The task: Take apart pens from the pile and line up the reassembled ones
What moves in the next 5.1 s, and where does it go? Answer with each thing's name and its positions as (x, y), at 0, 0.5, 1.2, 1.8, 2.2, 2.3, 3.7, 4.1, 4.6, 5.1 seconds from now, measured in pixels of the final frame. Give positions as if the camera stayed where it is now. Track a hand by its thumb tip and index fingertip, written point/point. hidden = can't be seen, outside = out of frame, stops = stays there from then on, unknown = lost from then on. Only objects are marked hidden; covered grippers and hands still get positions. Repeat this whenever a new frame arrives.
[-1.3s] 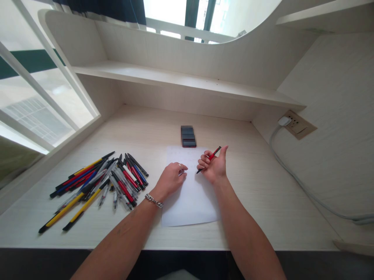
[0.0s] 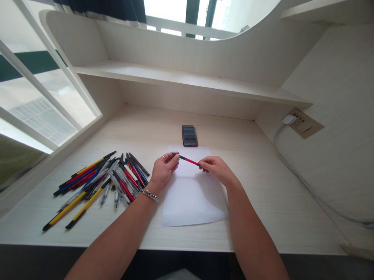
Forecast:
red pen with black grip: (190, 161) (188, 168) (216, 153) stops
black pen (barrel): (140, 164) (140, 164) (140, 164) (140, 164) hidden hidden (190, 171) stops
left hand: (180, 156)/(178, 154) (182, 157)/(182, 154) (189, 170)/(191, 167) (185, 168)/(187, 166) (156, 161)/(157, 162) (145, 160)/(145, 162) (188, 167)/(185, 167) (191, 166)/(185, 173) (188, 168)/(186, 173) (186, 168)/(185, 174)
right hand: (201, 163)/(198, 166) (192, 172)/(188, 172) (217, 155)/(215, 155) (217, 153)/(216, 153) (187, 171)/(185, 172) (187, 171)/(185, 172) (200, 161)/(198, 162) (198, 162)/(197, 164) (198, 162)/(196, 164) (186, 156)/(193, 158)

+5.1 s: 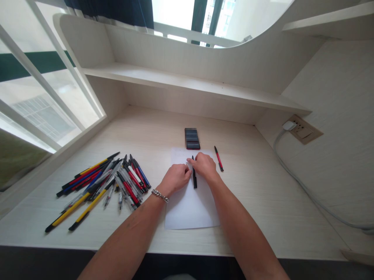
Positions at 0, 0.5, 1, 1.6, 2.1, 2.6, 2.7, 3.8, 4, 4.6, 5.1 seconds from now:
black pen (barrel): (195, 175) (201, 176) (198, 176) (196, 180) (197, 181) (197, 182) (197, 182) (196, 183) (196, 183) (196, 185) (189, 183)
left hand: (190, 171)/(188, 177) (194, 170)/(192, 176) (203, 169)/(197, 171) (203, 172)/(198, 175) (203, 172)/(200, 175) (203, 173)/(200, 172) (203, 173)/(200, 173) (203, 174)/(200, 171) (203, 174)/(200, 171) (203, 175)/(201, 170) (195, 173)/(194, 168)
right hand: (189, 159)/(196, 161) (197, 157)/(197, 162) (199, 156)/(196, 157) (199, 153)/(197, 158) (198, 155)/(198, 156) (197, 157)/(197, 158) (198, 156)/(196, 158) (197, 156)/(197, 158) (197, 156)/(196, 157) (200, 155)/(200, 153) (199, 156)/(200, 154)

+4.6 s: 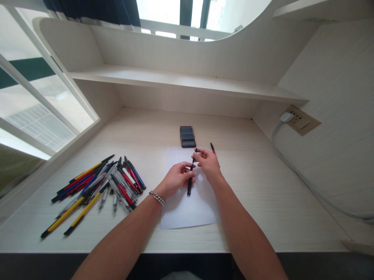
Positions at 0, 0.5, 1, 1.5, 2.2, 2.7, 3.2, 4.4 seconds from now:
black pen (barrel): (190, 184) (183, 182) (183, 182) (185, 185) (183, 184) (184, 184) (185, 185) (180, 176)
black pen tip section: (195, 156) (194, 158) (190, 161) (186, 164) stops
thin pen ink refill: hidden (186, 160) (183, 159) (184, 159) (184, 159) (184, 160) (198, 160) hidden
left hand: (197, 173)/(195, 168) (189, 171)/(188, 166) (187, 171)/(187, 166) (190, 174)/(190, 170) (188, 173)/(188, 168) (191, 172)/(190, 168) (192, 175)/(192, 170) (188, 166)/(187, 160)
right hand: (193, 153)/(194, 151) (193, 154)/(194, 152) (187, 160)/(187, 163) (188, 156)/(188, 156) (191, 160)/(187, 161) (187, 162)/(186, 164) (197, 154)/(196, 156) (186, 163)/(185, 166)

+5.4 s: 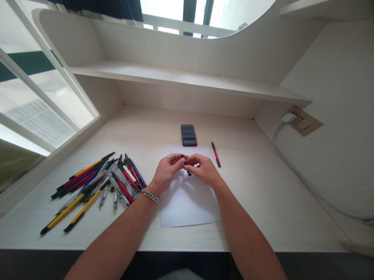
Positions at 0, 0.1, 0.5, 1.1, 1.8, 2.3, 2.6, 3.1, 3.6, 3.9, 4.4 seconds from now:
black pen (barrel): (186, 166) (187, 166) (203, 162) (203, 164) (201, 160) (184, 162) (182, 161) (185, 163) stops
left hand: (186, 160)/(185, 157) (186, 160)/(185, 156) (186, 160)/(183, 156) (181, 157)/(180, 155) (186, 160)/(185, 157) (186, 158)/(188, 157) (184, 157)/(186, 156) (188, 161)/(191, 158) (190, 165)/(194, 165) (190, 165)/(194, 166) (187, 161)/(190, 163)
right hand: (185, 167)/(186, 164) (186, 166)/(186, 163) (202, 160)/(202, 159) (209, 157)/(208, 157) (203, 162)/(203, 164) (191, 160)/(189, 160) (200, 161)/(197, 160) (196, 156)/(196, 155) (193, 159)/(193, 157) (193, 162)/(192, 157) (195, 161)/(195, 162)

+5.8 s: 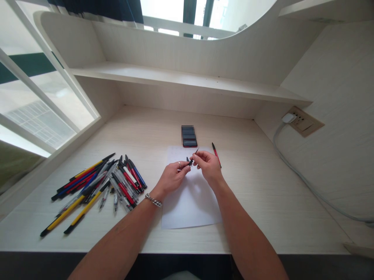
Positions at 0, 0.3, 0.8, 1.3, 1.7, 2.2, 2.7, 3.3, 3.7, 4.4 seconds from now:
black pen tip section: (188, 160) (188, 160) (188, 160) (188, 160) (188, 160) (188, 160) (188, 160) (188, 160) (210, 147) (206, 147)
thin pen ink refill: (195, 154) (198, 155) (186, 151) (187, 152) (194, 154) (197, 157) (193, 153) (191, 149) (197, 156) (197, 158)
left hand: (191, 166)/(194, 169) (191, 167)/(194, 170) (186, 161)/(188, 161) (185, 162)/(187, 162) (188, 165)/(191, 166) (190, 167)/(193, 168) (187, 165)/(190, 168) (186, 162)/(188, 164) (190, 167)/(193, 168) (190, 168)/(194, 169)
right hand: (194, 155)/(193, 156) (194, 156)/(194, 158) (194, 162)/(192, 161) (194, 162)/(193, 164) (201, 150)/(200, 149) (205, 148)/(204, 147) (192, 156)/(190, 155) (189, 159)/(190, 159) (210, 146)/(212, 138) (207, 147)/(210, 140)

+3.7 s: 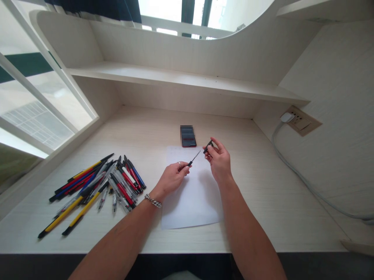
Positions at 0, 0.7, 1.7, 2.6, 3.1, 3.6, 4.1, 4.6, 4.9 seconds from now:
black pen (barrel): (185, 166) (186, 167) (186, 177) (188, 179) (189, 180) (189, 180) (184, 162) (199, 158) (210, 159)
left hand: (189, 167)/(192, 168) (189, 168)/(192, 169) (194, 172)/(190, 172) (196, 170)/(194, 175) (196, 172)/(193, 175) (195, 173)/(193, 176) (186, 160)/(185, 160) (193, 170)/(193, 160) (190, 168)/(189, 162)
right hand: (208, 146)/(211, 138) (206, 147)/(208, 140) (194, 153)/(196, 156) (194, 152)/(190, 154) (192, 154)/(191, 156) (191, 154)/(194, 159) (190, 156)/(188, 160) (213, 144)/(208, 148) (223, 141)/(213, 148)

